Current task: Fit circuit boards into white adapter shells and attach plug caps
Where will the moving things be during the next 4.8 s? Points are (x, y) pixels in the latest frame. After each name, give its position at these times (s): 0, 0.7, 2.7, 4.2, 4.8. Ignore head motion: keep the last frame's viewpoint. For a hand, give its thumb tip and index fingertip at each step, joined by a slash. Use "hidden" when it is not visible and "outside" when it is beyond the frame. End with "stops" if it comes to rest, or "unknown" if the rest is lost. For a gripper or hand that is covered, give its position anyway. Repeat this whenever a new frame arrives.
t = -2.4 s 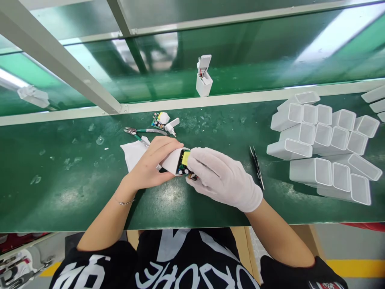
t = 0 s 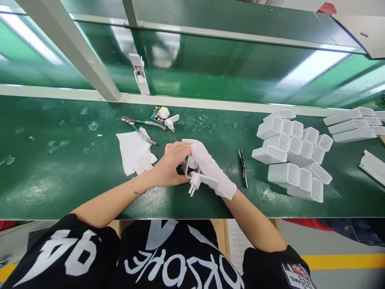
white adapter shell: (191, 165) (192, 164) (189, 166) (191, 167) (179, 149)
circuit board with white plug cap: (192, 169) (193, 167) (192, 171) (193, 171) (152, 136)
left hand: (195, 173)/(200, 153) (198, 177)/(199, 156) (196, 175)/(199, 159) (195, 176)/(199, 154) (169, 151)/(178, 135)

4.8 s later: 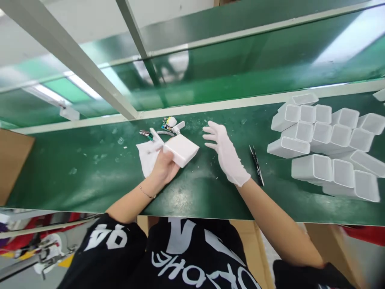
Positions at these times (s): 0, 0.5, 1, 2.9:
white adapter shell: (182, 150) (169, 142) (162, 93) hidden
circuit board with white plug cap: (158, 141) (181, 128) hidden hidden
white adapter shell: (289, 147) (289, 147) (289, 147) (163, 136)
left hand: (169, 151)/(182, 138) (151, 129)/(176, 132) (183, 86)/(181, 80) (162, 147)/(152, 133)
right hand: (221, 127)/(207, 121) (195, 144)/(195, 140) (238, 123)/(238, 118) unknown

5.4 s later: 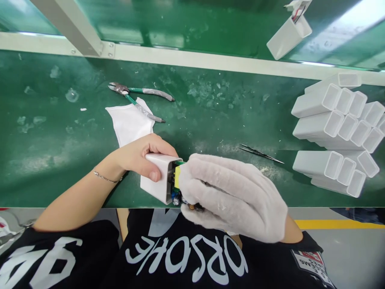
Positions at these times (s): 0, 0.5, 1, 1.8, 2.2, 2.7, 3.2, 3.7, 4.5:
white adapter shell: (159, 177) (166, 135) (163, 159) (157, 176) (155, 179) (158, 178) (162, 176) (164, 174) (165, 173)
circuit board with white plug cap: (180, 183) (217, 140) (189, 158) (184, 174) (182, 182) (180, 180) stops
left hand: (166, 183)/(174, 178) (171, 141)/(176, 120) (186, 190)/(197, 138) (166, 196)/(171, 157) (167, 202)/(171, 160) (168, 197)/(172, 159) (163, 195)/(178, 161) (166, 191)/(178, 160) (170, 189)/(175, 159)
right hand: (189, 194)/(185, 189) (216, 152)/(220, 142) (192, 174)/(197, 155) unknown

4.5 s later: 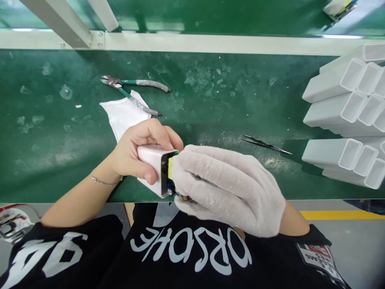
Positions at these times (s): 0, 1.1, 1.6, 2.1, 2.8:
white adapter shell: (155, 169) (160, 184) (176, 148) (159, 133) (186, 158)
circuit board with white plug cap: (172, 173) (175, 192) (181, 153) (163, 134) (191, 160)
circuit board with white plug cap: (339, 8) (339, 8) (339, 8) (339, 8) outside
left hand: (159, 186)/(168, 154) (162, 216)/(172, 175) (179, 158)/(187, 131) (169, 144)/(167, 113) (183, 170)/(193, 145)
right hand: (182, 195)/(170, 181) (164, 200)/(153, 162) (169, 162)/(167, 128) (229, 74)/(207, 76) outside

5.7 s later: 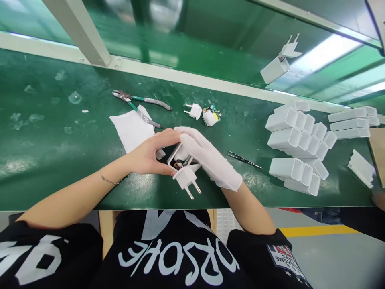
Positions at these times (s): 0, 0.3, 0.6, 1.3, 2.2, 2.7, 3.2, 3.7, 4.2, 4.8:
white adapter shell: (179, 157) (176, 160) (176, 160) (175, 160) (175, 154) (179, 160) (179, 154) (162, 127) (165, 128) (192, 164)
circuit board with white plug cap: (181, 163) (175, 166) (176, 162) (173, 165) (186, 161) (192, 165) (182, 159) (145, 106) (148, 107) (190, 174)
left hand: (185, 174)/(195, 144) (172, 169)/(195, 161) unknown
right hand: (178, 140)/(171, 132) (190, 137)/(182, 144) (187, 151)/(184, 160) (206, 131)/(202, 145) (193, 158)/(193, 166) (197, 147)/(197, 155) (205, 140)/(203, 149) (204, 133)/(196, 140) (206, 129)/(197, 140) (247, 104)/(240, 123)

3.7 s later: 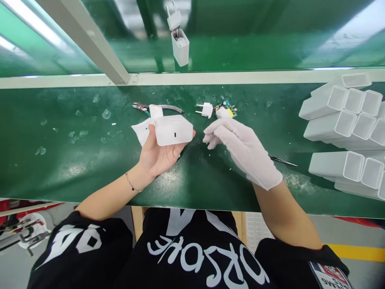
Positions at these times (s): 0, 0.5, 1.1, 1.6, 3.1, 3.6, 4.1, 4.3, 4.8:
white adapter shell: (173, 130) (176, 131) (204, 163) (202, 173) (220, 178) (211, 172) (214, 169) (206, 166) (153, 46)
circuit board with white plug cap: (156, 113) (159, 114) (203, 174) (190, 184) (213, 160) (214, 174) (216, 170) (210, 169) (155, 33)
circuit board with white plug cap: (224, 111) (224, 111) (224, 113) (237, 114) (271, 116) (271, 116) (271, 116) (271, 116) (231, 111)
left hand: (154, 121)/(183, 124) (159, 126)/(184, 125) (201, 183)/(208, 157) (203, 186)/(206, 158) (228, 195)/(214, 148) (209, 180)/(222, 155) (204, 173)/(224, 151) (201, 172)/(224, 152) (161, 59)/(150, 39)
right hand: (215, 132)/(208, 139) (216, 127)/(208, 140) (261, 95)/(254, 117) (276, 89)/(265, 113) (261, 94)/(218, 127) (209, 156)/(201, 159) (219, 140)/(218, 159) (220, 141)/(232, 156) (235, 111)/(237, 93)

